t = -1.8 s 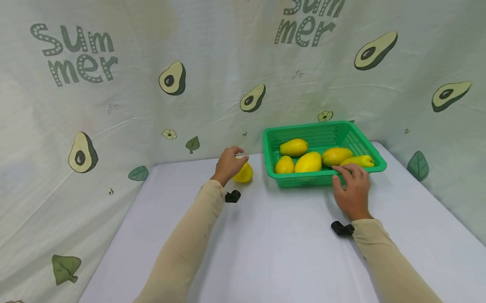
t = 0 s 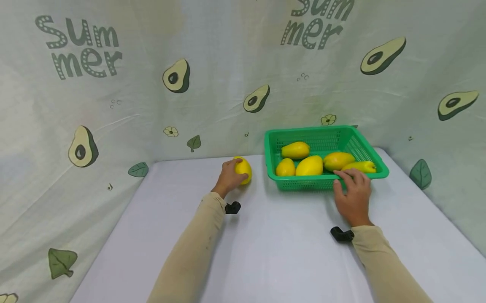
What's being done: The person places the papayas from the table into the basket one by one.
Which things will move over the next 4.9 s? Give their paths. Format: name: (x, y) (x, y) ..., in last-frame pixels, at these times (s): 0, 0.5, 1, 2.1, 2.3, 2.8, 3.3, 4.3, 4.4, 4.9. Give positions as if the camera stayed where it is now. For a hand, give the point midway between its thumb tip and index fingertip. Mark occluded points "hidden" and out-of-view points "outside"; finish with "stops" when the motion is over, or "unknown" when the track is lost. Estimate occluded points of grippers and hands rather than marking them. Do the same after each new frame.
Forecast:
yellow papaya: (242, 170) (242, 171) (244, 171) (243, 167) (244, 163) (250, 155) (257, 150) (284, 142) (287, 142) (300, 143)
left hand: (245, 169) (245, 170) (247, 170) (245, 162) (247, 157) (254, 149) (261, 143) (288, 132) (291, 132) (302, 131)

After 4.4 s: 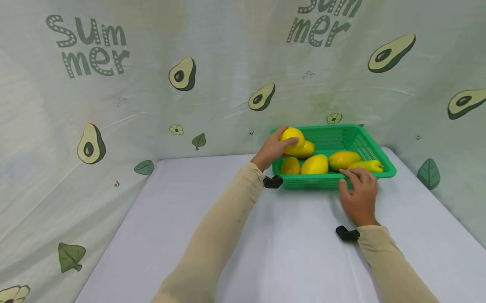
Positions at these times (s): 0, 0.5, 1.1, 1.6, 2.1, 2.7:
yellow papaya: (292, 141) (305, 142) (320, 141) (320, 143) (324, 142) (332, 141)
left hand: (296, 131) (308, 130) (324, 129) stops

